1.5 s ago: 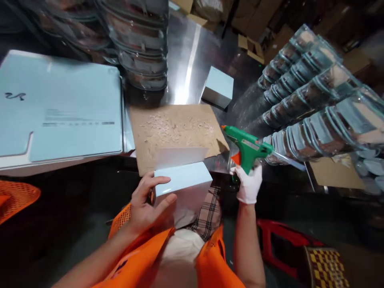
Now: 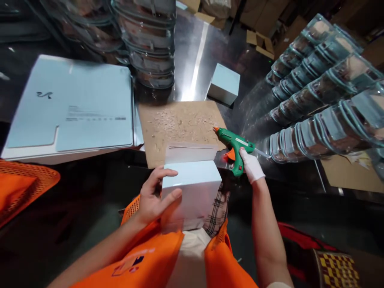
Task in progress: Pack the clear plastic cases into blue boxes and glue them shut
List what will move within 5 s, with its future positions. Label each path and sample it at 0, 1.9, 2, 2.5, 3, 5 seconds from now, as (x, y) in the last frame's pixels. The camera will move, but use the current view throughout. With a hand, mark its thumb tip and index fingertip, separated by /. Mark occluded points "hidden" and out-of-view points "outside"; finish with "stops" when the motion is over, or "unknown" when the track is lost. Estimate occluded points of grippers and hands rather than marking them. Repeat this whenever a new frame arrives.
light blue box: (191, 190) (192, 205) (187, 193) (193, 202) (219, 218) (183, 216)
clear oval plastic case: hidden outside outside outside (301, 164) hidden
clear oval plastic case: hidden (373, 133) (373, 133) outside (282, 170) hidden
left hand: (179, 187)/(175, 177) (184, 204)/(184, 180) (175, 200)/(173, 178) (181, 206)/(178, 183) (216, 234)/(220, 198) (164, 253)/(181, 190)

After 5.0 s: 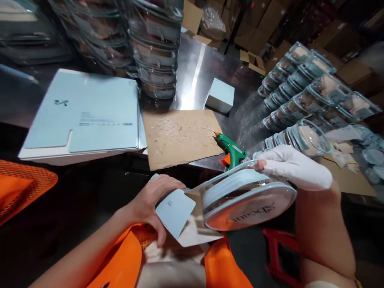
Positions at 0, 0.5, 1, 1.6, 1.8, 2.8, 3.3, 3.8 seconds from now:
green hot glue gun: (233, 150) (233, 150) (233, 150) (232, 150) (230, 150) (211, 200) (219, 170) (224, 148)
light blue box: (183, 214) (191, 205) (199, 195) (181, 177) (179, 177) (192, 181) (186, 185) (183, 186)

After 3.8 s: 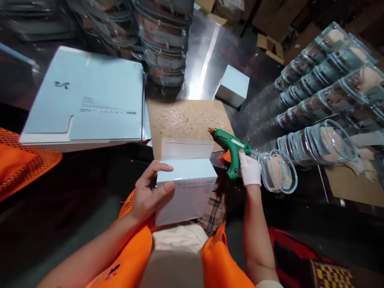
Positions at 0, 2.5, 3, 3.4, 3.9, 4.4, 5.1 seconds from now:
light blue box: (186, 186) (242, 74) (241, 69) (253, 81) (263, 86) stops
brown cardboard mat: (187, 124) (187, 124) (187, 124) (187, 124) (202, 120) stops
sealed light blue boxes: (232, 86) (232, 86) (230, 81) (240, 90) (254, 93) (249, 92) (249, 92)
right hand: (239, 148)/(235, 160) (236, 60)/(263, 54) (231, 70)/(253, 50) (244, 77)/(259, 72) (255, 81)/(268, 79) (259, 79)/(275, 73) (258, 79)/(271, 75)

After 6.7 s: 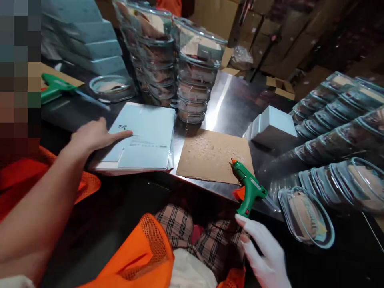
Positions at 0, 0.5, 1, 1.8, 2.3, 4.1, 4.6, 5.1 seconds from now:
green hot glue gun: (250, 184) (250, 184) (250, 184) (250, 184) (250, 184) (232, 231) (263, 194) (250, 182)
light blue box: (141, 138) (185, 183) (179, 235) (175, 205) (200, 237) (199, 214) (196, 222) (202, 226)
left hand: (129, 122)/(106, 130) (149, 187)/(147, 176) (159, 223)/(154, 223) unknown
right hand: (245, 237)/(237, 222) (246, 237)/(264, 229) (207, 253)/(204, 230) (219, 261)/(232, 216) (225, 227)/(233, 211) (218, 236)/(222, 240) (251, 201)/(243, 200) (241, 199)/(242, 188)

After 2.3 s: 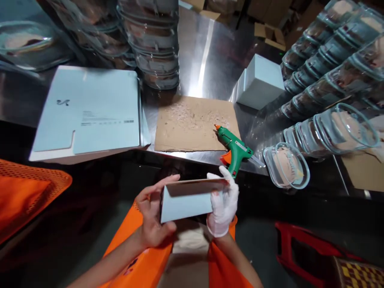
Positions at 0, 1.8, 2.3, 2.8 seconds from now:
green hot glue gun: (235, 145) (221, 190) (250, 152) (235, 141)
light blue box: (191, 200) (188, 181) (186, 189) (191, 191)
left hand: (173, 222)/(166, 193) (187, 184)/(183, 175) (178, 183)/(173, 174) (180, 185)/(176, 176)
right hand: (213, 188)/(221, 173) (209, 197)/(213, 199) (239, 161)/(231, 162) (227, 160)/(229, 151)

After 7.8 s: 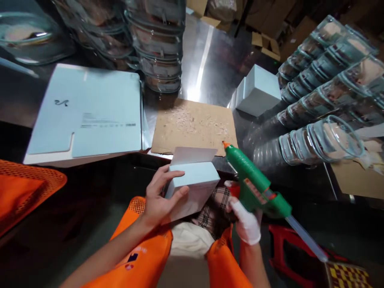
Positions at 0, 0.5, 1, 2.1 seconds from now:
green hot glue gun: hidden (214, 192) (249, 179) (241, 152)
light blue box: (192, 184) (188, 182) (187, 188) (189, 201)
left hand: (184, 184)/(182, 175) (187, 186)/(183, 176) (176, 183)/(173, 174) (177, 185)/(176, 182)

